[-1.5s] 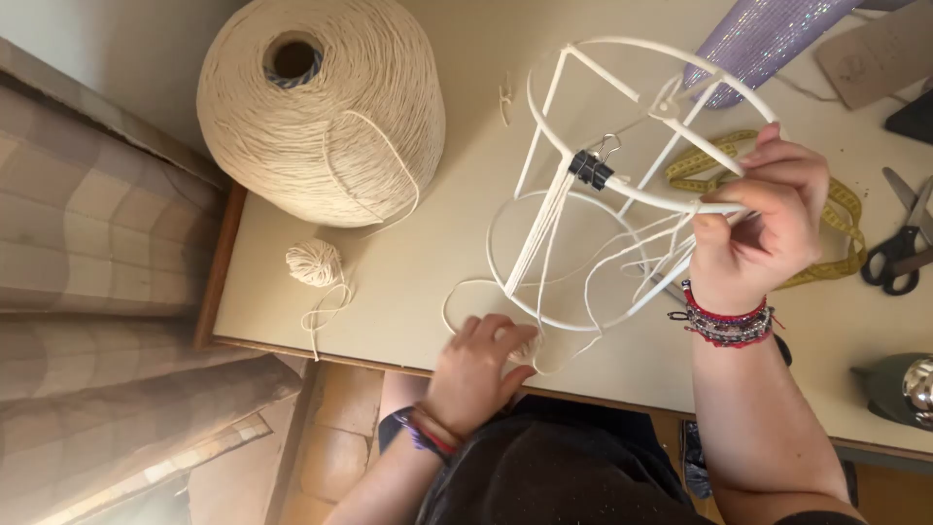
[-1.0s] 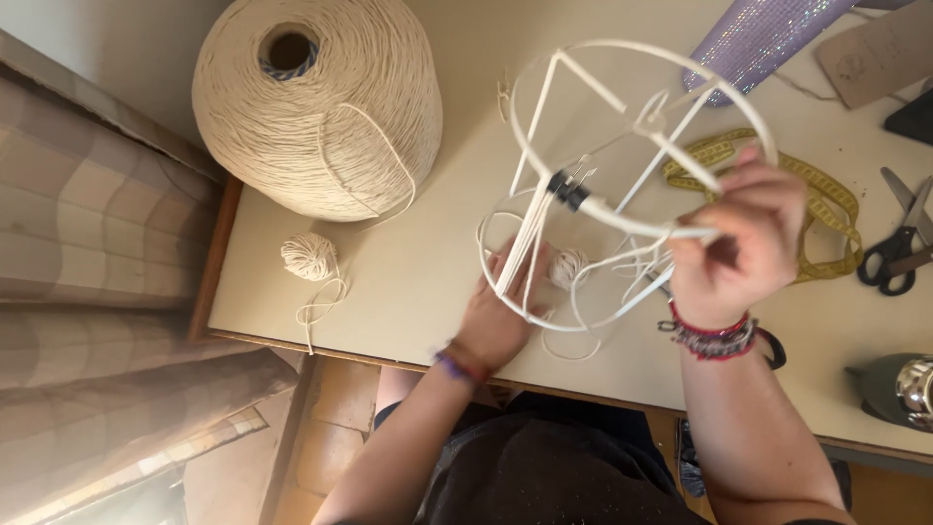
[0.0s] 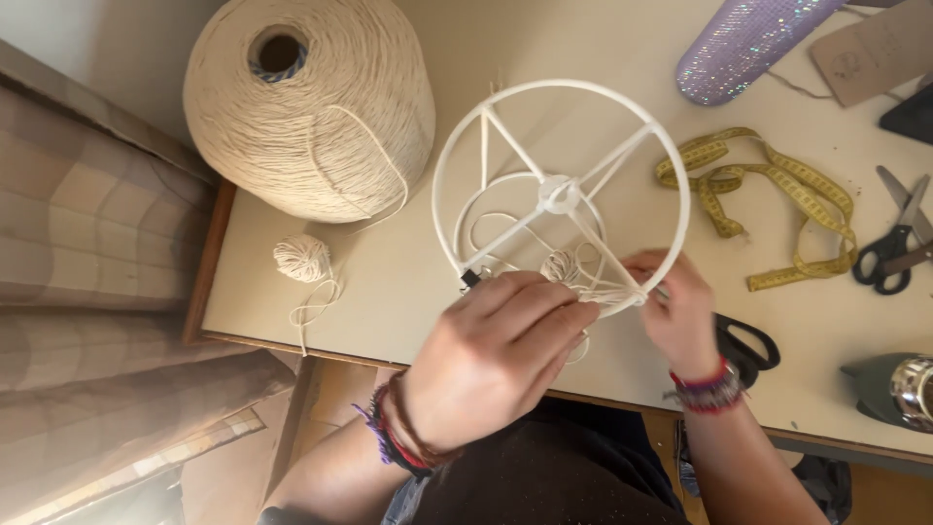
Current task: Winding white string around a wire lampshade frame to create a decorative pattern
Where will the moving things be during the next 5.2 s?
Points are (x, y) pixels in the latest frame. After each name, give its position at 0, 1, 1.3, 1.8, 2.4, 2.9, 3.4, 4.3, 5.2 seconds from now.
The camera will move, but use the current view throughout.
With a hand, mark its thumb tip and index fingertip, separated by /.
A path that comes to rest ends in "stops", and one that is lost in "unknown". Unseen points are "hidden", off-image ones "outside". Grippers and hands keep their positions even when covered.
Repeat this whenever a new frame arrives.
white wire lampshade frame: (557, 204) (557, 204) (557, 204) (557, 204) (557, 204) (557, 204) (557, 204) (520, 143) (538, 164)
small ball of white string: (561, 268) (574, 243) (582, 244) (589, 426) (580, 423) (559, 401) (512, 399) (524, 300) (520, 222)
black binder clip: (471, 279) (471, 279) (471, 279) (471, 279) (471, 279) (471, 279) (471, 279) (414, 40) (441, 122)
left hand: (577, 332)/(597, 306) (583, 286)/(565, 216) (588, 264)/(576, 218) (588, 390)/(623, 409) (608, 385)/(609, 407) (579, 359)/(598, 393) (516, 374)/(534, 366) (582, 330)/(574, 313) (546, 364)/(529, 298)
right hand: (632, 280)/(622, 269) (571, 277)/(559, 221) (597, 253)/(596, 220) (638, 349)/(572, 345) (626, 361)/(602, 336) (599, 375)/(608, 389) (601, 311)/(583, 281) (569, 185)/(558, 199) (577, 265)/(566, 267)

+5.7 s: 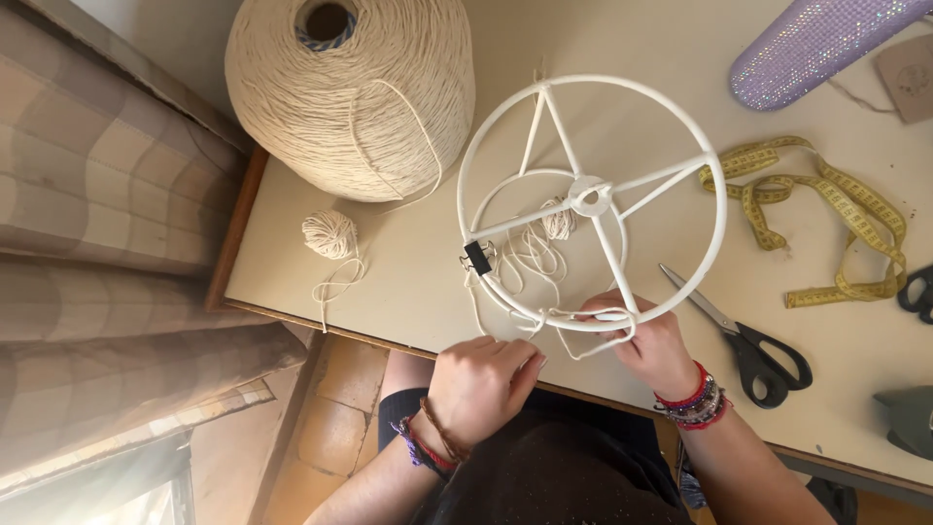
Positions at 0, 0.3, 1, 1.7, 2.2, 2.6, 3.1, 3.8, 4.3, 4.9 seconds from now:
white wire lampshade frame: (583, 207) (584, 205) (584, 205) (584, 205) (584, 205) (584, 205) (579, 202) (559, 126) (568, 96) (579, 145)
small ball of white string: (557, 219) (557, 219) (584, 251) (671, 404) (574, 363) (568, 392) (553, 364) (549, 297) (546, 253) (527, 152)
black binder clip: (477, 258) (476, 256) (476, 256) (476, 256) (476, 256) (476, 256) (470, 253) (448, 133) (464, 46) (476, 181)
left hand: (537, 355)/(523, 369) (545, 365)/(544, 359) (586, 289)/(600, 234) (650, 411)/(687, 394) (597, 379)/(598, 341) (580, 409)/(594, 381) (568, 367)/(580, 337) (608, 336)/(623, 316) (587, 315)/(589, 275) (582, 355)/(589, 346)
right hand: (603, 318)/(580, 316) (584, 274)/(578, 229) (568, 271)/(550, 228) (651, 301)/(638, 295) (602, 330)/(615, 303) (632, 320)/(590, 293) (599, 312)/(577, 308) (569, 243)/(561, 225) (595, 173)/(586, 174) (599, 258)/(589, 254)

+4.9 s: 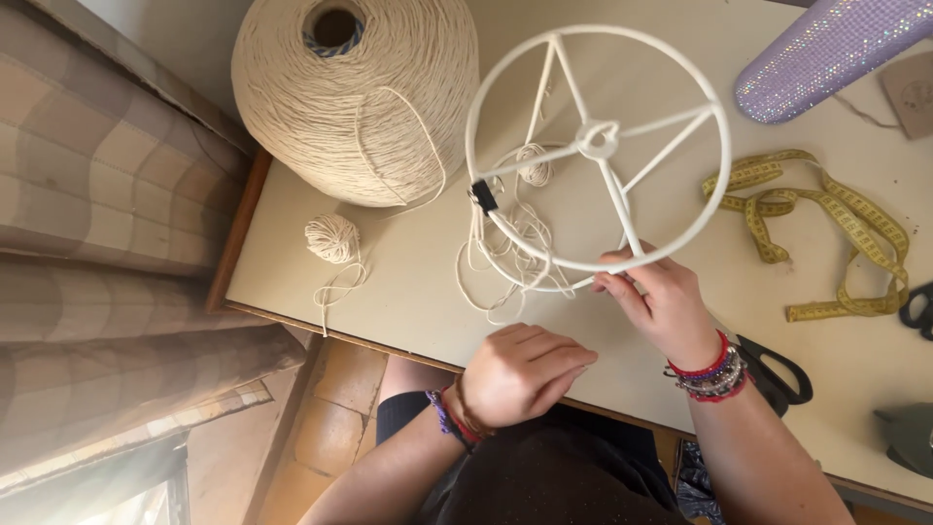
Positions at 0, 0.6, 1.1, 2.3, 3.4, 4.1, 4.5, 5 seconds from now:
white wire lampshade frame: (586, 160) (587, 161) (587, 161) (599, 147) (622, 120) (635, 120) stops
small ball of white string: (534, 165) (539, 176) hidden (637, 379) (476, 313) (441, 327) stops
black binder clip: (483, 195) (481, 199) (481, 199) (509, 182) (558, 171) (593, 190) (590, 188) (628, 287)
left hand: (585, 369)/(592, 360) (561, 371)/(579, 363) (578, 236)/(600, 195) (623, 345)/(643, 309) (497, 305)/(511, 283) (568, 212)/(554, 221) (530, 233)/(543, 241) (536, 236)/(545, 238)
right hand: (603, 272)/(593, 268) (537, 233)/(530, 208) (562, 252)/(562, 236) (664, 235)/(644, 256) (709, 189)/(683, 208) (622, 226)/(644, 199) (590, 180)/(605, 173) (627, 295)/(635, 273)

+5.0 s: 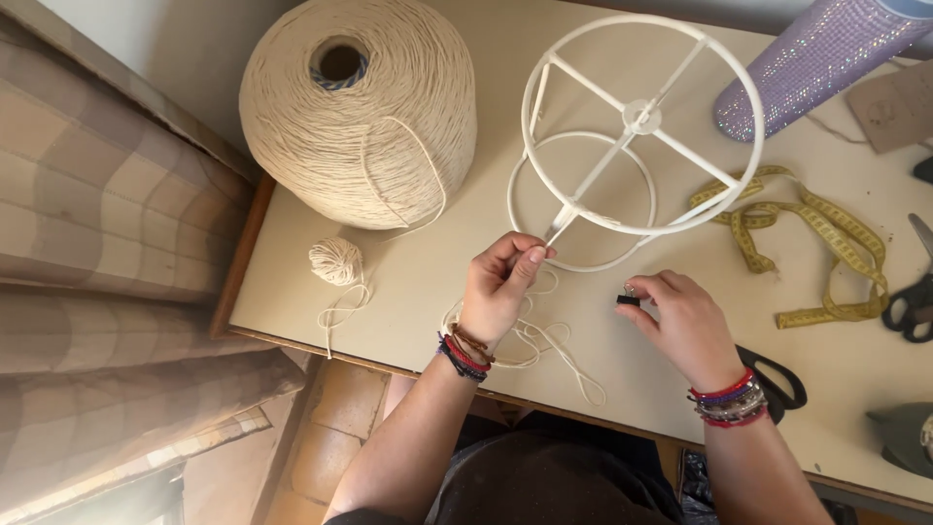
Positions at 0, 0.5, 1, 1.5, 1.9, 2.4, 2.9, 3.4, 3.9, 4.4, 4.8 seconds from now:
white wire lampshade frame: (627, 143) (631, 144) (607, 183) (616, 188) (621, 204) (607, 198) (589, 182) (599, 188) (591, 197) (616, 211) (618, 217)
black binder clip: (628, 299) (636, 303) (645, 307) stops
left hand: (539, 252)/(547, 254) (537, 259)/(549, 257) (562, 336)/(569, 336) (555, 331)/(560, 339) (554, 345)/(553, 369) (555, 341)/(558, 365) (561, 322)/(565, 338) (563, 300)/(569, 297) (548, 373)/(549, 348) (655, 145)/(656, 146) (663, 168)/(669, 160)
right hand: (628, 306)/(634, 286) (581, 218)/(595, 208) (723, 135)/(723, 133) (735, 147)/(741, 141) (693, 186)/(705, 206) (683, 160)/(687, 147) (588, 303)/(589, 322) (587, 314)/(577, 314) (589, 329)/(573, 321) (596, 339)/(566, 324) (627, 268)/(610, 246)

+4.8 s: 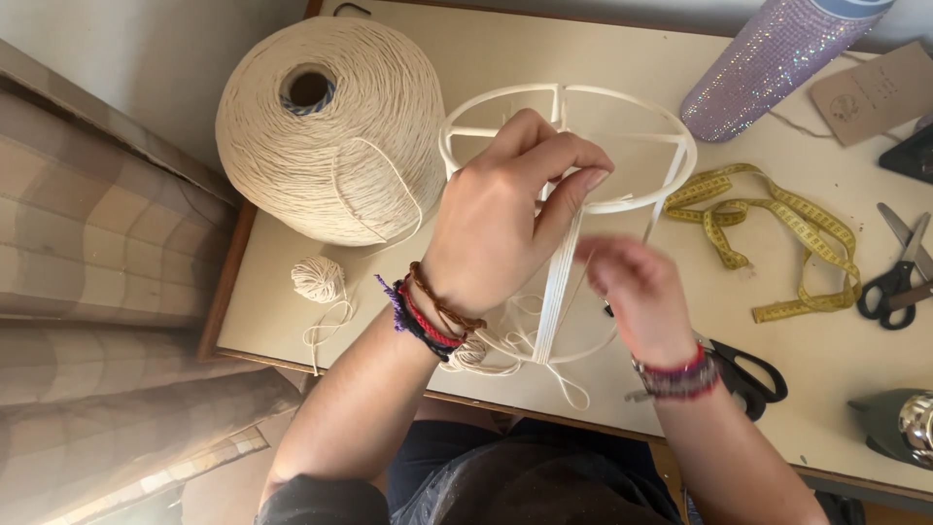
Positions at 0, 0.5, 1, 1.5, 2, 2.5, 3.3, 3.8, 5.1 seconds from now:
white wire lampshade frame: (561, 222) (557, 233) (555, 223) (559, 221) (562, 211) (559, 212) (554, 206) (532, 198) (543, 213)
left hand: (596, 173)/(602, 165) (630, 216)/(585, 220) (612, 193)/(590, 195) (608, 182)/(591, 179) (594, 424)/(583, 401) (533, 356)/(532, 359) (537, 347)/(540, 350) (528, 341)/(532, 353) (517, 346)/(530, 346)
right hand: (593, 270)/(575, 249) (624, 171)/(651, 157) (625, 252)/(634, 214) (630, 195)/(626, 184) (640, 164)/(637, 159) (639, 162)/(626, 147) (633, 130)/(643, 138) (605, 421)/(620, 426) (666, 186)/(677, 194)

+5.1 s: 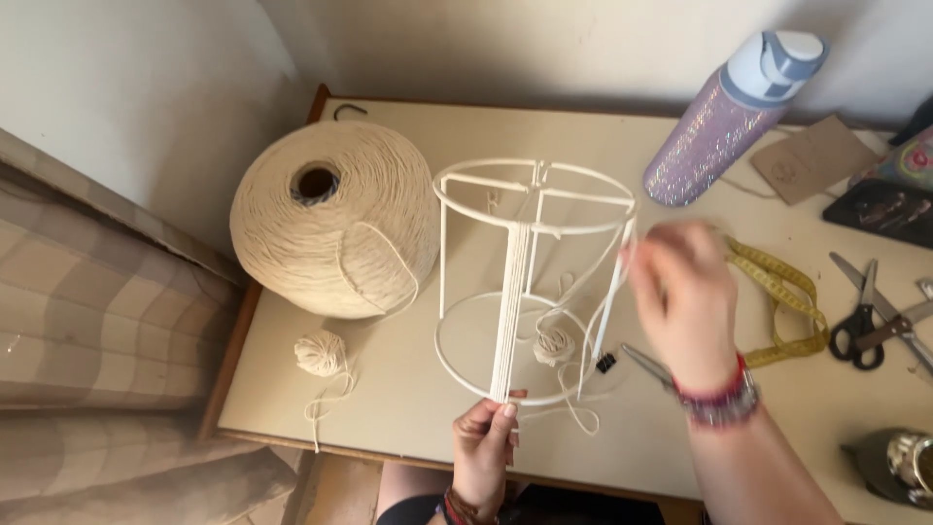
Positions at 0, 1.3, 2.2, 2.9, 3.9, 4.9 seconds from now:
right hand: (628, 251)/(639, 258) (600, 447)/(617, 454) (637, 276)/(655, 252) (619, 198)/(615, 204) (556, 242)/(562, 238) (562, 213)/(582, 220)

